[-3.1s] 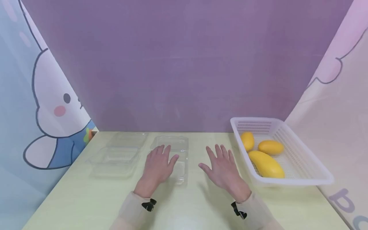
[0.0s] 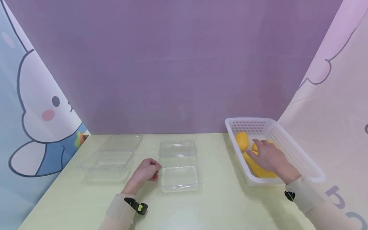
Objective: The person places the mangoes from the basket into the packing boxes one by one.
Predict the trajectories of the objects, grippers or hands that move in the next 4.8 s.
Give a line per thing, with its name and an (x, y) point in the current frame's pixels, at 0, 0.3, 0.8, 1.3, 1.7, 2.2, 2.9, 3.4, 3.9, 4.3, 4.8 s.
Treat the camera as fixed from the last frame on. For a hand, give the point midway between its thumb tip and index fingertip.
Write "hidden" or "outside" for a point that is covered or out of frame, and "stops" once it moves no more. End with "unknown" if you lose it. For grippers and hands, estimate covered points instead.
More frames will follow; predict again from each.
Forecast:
large yellow mango: (259, 167) (259, 167) (260, 165) (262, 164) (261, 164) (261, 163) (262, 155) (261, 147) (257, 141) (254, 141) (242, 140)
right hand: (249, 147) (250, 150) (251, 158) (256, 161) (257, 158) (254, 158) (254, 148) (255, 140) (254, 140) (249, 141) (239, 140)

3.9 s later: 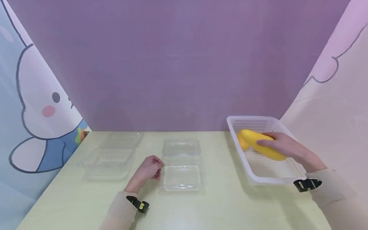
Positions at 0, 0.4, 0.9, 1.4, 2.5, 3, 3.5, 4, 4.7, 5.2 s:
large yellow mango: (263, 145) (258, 144) (246, 143) (236, 144) (219, 150) (211, 152) (206, 156) (199, 160) (191, 164) (187, 166)
right hand: (256, 140) (251, 140) (241, 139) (232, 141) (218, 148) (211, 150) (205, 154) (198, 159) (189, 163) (185, 164)

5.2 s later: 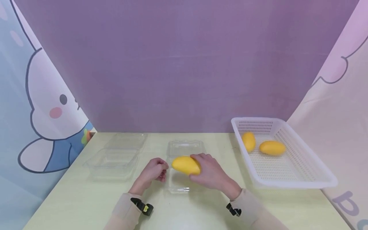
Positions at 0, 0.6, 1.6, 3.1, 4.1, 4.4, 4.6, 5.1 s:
right hand: (189, 166) (186, 167) (184, 172) (203, 148) (204, 153) (204, 152) (204, 150) (205, 144)

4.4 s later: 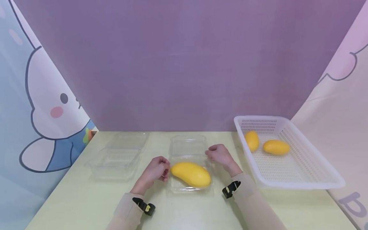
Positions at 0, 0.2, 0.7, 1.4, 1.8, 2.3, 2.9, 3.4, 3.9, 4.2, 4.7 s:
right hand: (207, 152) (206, 150) (208, 143) (209, 135) (210, 132) (212, 130) (213, 135) (212, 144) (213, 154) (213, 158) (211, 163)

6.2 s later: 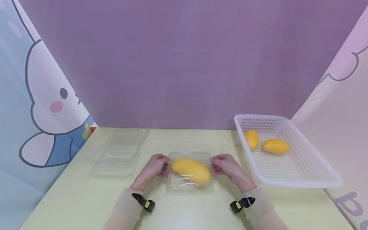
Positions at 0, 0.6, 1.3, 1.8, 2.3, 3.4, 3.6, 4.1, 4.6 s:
large yellow mango: (191, 171) (191, 171) (191, 171) (191, 171) (191, 171) (192, 167) (192, 165) (192, 161) (193, 159)
clear plastic clamshell box: (190, 170) (191, 170) (190, 170) (190, 170) (191, 170) (192, 167) (192, 165) (192, 161) (192, 159)
right hand: (209, 162) (210, 166) (213, 179) (212, 184) (211, 185) (213, 181) (213, 179) (212, 175) (212, 173)

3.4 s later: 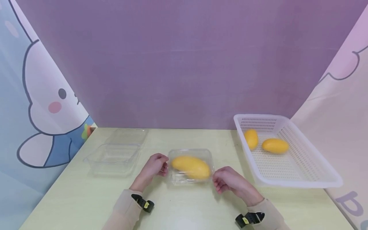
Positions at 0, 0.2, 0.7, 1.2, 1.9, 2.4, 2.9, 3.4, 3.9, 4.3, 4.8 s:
large yellow mango: (191, 167) (192, 165) (192, 161) (192, 159) (193, 159) (193, 158) (193, 157) (195, 155) (198, 152) (199, 150) (202, 148)
clear plastic clamshell box: (191, 167) (191, 165) (191, 161) (192, 159) (193, 159) (193, 158) (194, 158) (196, 157) (198, 154) (201, 152) (203, 149)
left hand: (167, 160) (167, 161) (169, 163) (171, 162) (173, 162) (173, 163) (173, 163) (168, 159) (160, 155) (149, 148) (132, 138)
right hand: (213, 181) (212, 179) (212, 175) (212, 173) (214, 160) (190, 161) (187, 163) (190, 162) (192, 159) (195, 156) (198, 153)

